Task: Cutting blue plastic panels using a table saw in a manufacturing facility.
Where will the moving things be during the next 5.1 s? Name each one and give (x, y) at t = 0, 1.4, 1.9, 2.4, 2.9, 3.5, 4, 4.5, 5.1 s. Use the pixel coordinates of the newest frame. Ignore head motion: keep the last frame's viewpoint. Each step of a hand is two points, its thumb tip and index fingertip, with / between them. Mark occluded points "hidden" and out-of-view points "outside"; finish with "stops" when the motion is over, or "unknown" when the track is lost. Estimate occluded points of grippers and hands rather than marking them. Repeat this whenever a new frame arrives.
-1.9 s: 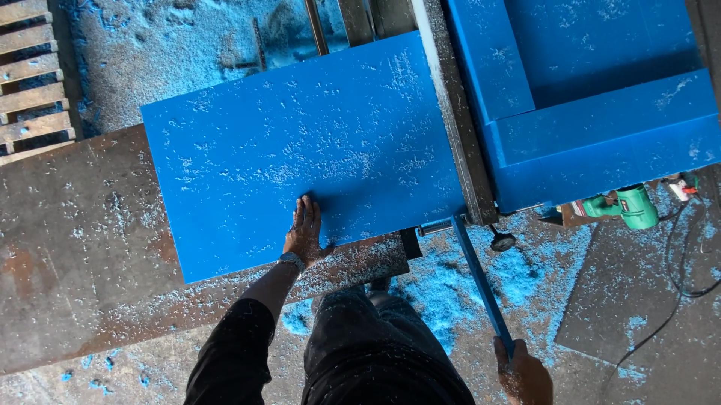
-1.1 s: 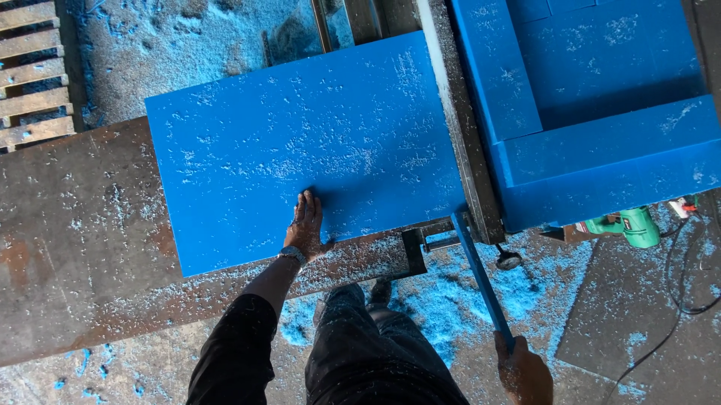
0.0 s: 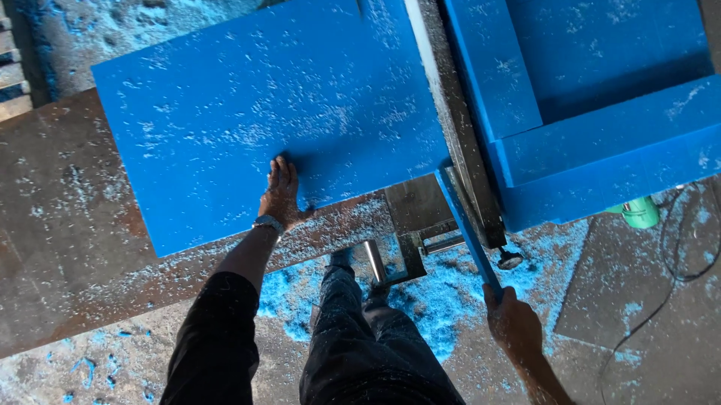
large blue plastic panel: (274, 110) (226, 9) outside outside outside outside outside outside outside
thin blue push stick: (469, 234) (436, 144) (431, 133) (418, 83) (408, 2) outside (273, 110) stops
rusty metal sliding saw table: (73, 223) (54, 131) (46, 119) (39, 89) (23, 58) (16, 6) (19, 10) (22, 13) (28, 32)
left hand: (313, 210)/(290, 164) (281, 114)/(256, 63) (274, 104)/(249, 53) (268, 74)/(246, 20) (245, 35)/outside outside outside outside outside
right hand: (485, 293)/(500, 305) (446, 173)/(465, 194) (436, 170)/(455, 182) (423, 108)/(443, 126) (405, 22)/(429, 43) outside outside outside outside

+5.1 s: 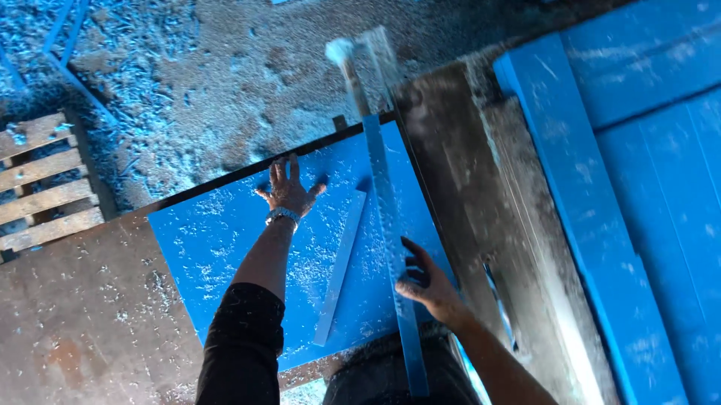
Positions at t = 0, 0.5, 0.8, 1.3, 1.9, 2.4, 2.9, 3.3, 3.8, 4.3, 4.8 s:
large blue plastic panel: (310, 254) (323, 300) (342, 352) outside outside outside outside outside (350, 397) outside outside
blue plastic strip: (394, 256) outside outside outside outside outside outside stops
rusty metal sliding saw table: (118, 332) (145, 395) outside hidden hidden hidden outside stops
left hand: (326, 186)/(293, 155) (348, 236)/(318, 203) (367, 305)/(344, 278) outside outside outside outside outside outside outside outside
right hand: (395, 286)/(406, 239) outside/(460, 351) outside outside outside outside outside outside outside outside outside

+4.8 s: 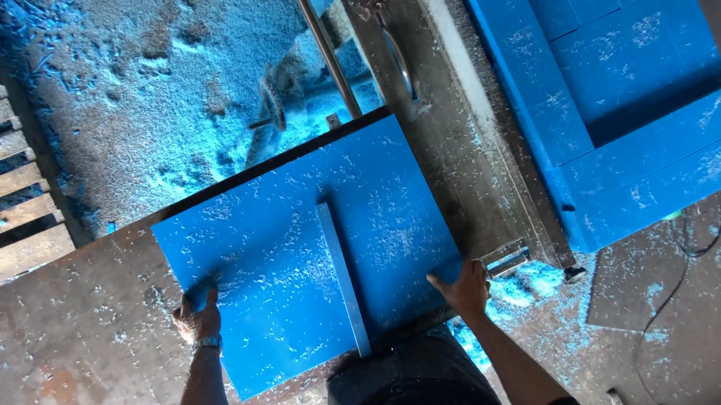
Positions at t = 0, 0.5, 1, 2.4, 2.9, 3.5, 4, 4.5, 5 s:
large blue plastic panel: (313, 254) (303, 261) (307, 250) (352, 228) (350, 226) (359, 195) (327, 181) (328, 185) (332, 184)
thin blue push stick: (344, 279) (344, 279) (344, 279) (344, 279) (344, 279) (402, 226) (515, 312) (551, 328) (545, 324)
rusty metal sliding saw table: (124, 337) (124, 337) (124, 337) (124, 337) (124, 337) (124, 337) (124, 337) (124, 337) (128, 313)
left hand: (214, 292)/(189, 294) (215, 295)/(170, 303) (195, 285)/(189, 288) (241, 241)/(213, 248) (245, 240)/(213, 242) (363, 304)/(341, 255) (344, 289)/(316, 249) stops
right hand: (428, 278)/(464, 264) (405, 112)/(427, 87) (507, 303)/(523, 304) (479, 262)/(489, 276) (467, 266)/(486, 276) (416, 283)/(421, 283) (541, 366)/(550, 368) (565, 374)/(579, 386) (558, 378)/(573, 390)

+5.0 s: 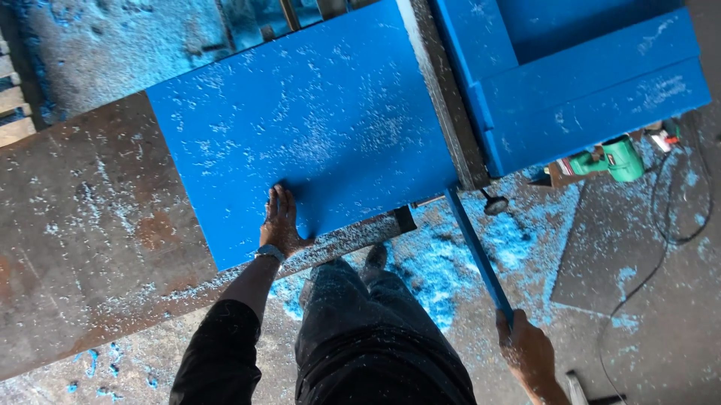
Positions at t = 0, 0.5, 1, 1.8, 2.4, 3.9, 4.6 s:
large blue plastic panel: (304, 133) (306, 130) (303, 127) (297, 115) (278, 65) outside outside
thin blue push stick: (480, 256) (478, 250) (475, 247) (472, 230) (452, 166) (404, 66) outside
rusty metal sliding saw table: (101, 223) (98, 211) (94, 210) (94, 199) (80, 146) (32, 32) outside
left hand: (313, 238)/(287, 191) (310, 234)/(286, 186) (308, 230)/(283, 183) (303, 220)/(278, 171) (285, 176)/(258, 122) (250, 91)/(221, 32) (231, 47)/outside
right hand: (500, 319)/(513, 332) (496, 314)/(508, 329) (493, 312)/(505, 323) (492, 296)/(505, 308) (472, 238)/(486, 250) (428, 138)/(439, 150) (405, 44)/(424, 53)

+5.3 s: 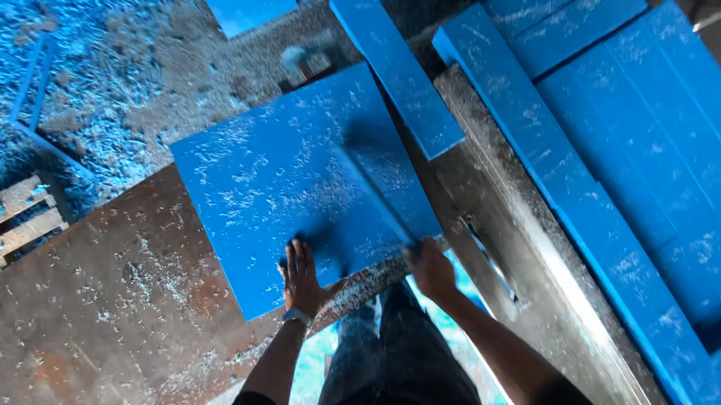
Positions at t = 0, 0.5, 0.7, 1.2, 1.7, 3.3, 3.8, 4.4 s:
thin blue push stick: (377, 197) (348, 180) stops
blue plastic strip: (397, 70) (389, 64) (379, 59) (469, 8) (556, 80) (536, 83) (541, 82) (544, 74)
rusty metal sliding saw table: (146, 292) (142, 242) (137, 227) (172, 201) stops
left hand: (344, 281)/(305, 244) (331, 278)/(299, 248) (331, 276)/(295, 248) (305, 261)/(289, 240) (308, 257)/(291, 241) (309, 255)/(291, 234) (307, 255)/(289, 235) (285, 249)/(271, 237)
right hand: (407, 254)/(422, 254) (391, 108)/(406, 69) (375, 98)/(395, 43) (464, 68)/outside (547, 116)/(561, 67) (572, 164)/(588, 164) (563, 164)/(601, 118) (583, 157)/(604, 123)

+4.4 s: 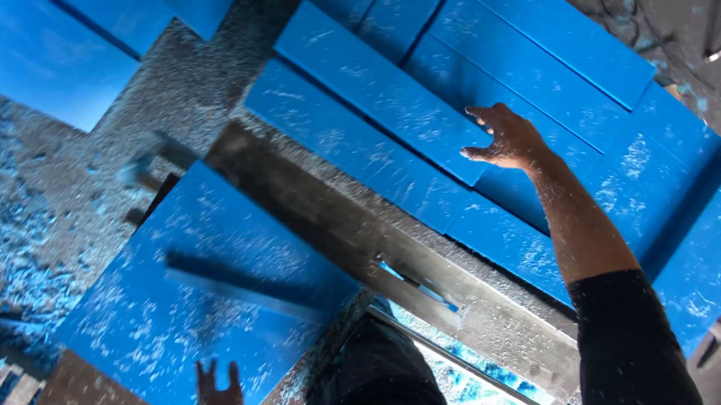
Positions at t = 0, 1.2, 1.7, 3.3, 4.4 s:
large blue plastic panel: (208, 309) (208, 309) (208, 309) (208, 309) (252, 332)
thin blue push stick: (242, 295) (242, 295) (242, 295) (242, 295) (307, 319)
blue plastic strip: (389, 92) (376, 89) (376, 95) (406, 95) (406, 95)
rusty metal sliding saw table: (85, 386) (85, 386) (85, 386) (85, 386) outside
left hand: (236, 363)/(217, 358) (372, 188)/(400, 152) (372, 192)/(394, 151) (177, 374)/(170, 370) (196, 293)/(165, 280)
right hand: (463, 158)/(469, 114) (478, 151)/(489, 127) (476, 153)/(486, 131) (380, 101)/(399, 73) (349, 375)/(373, 358)

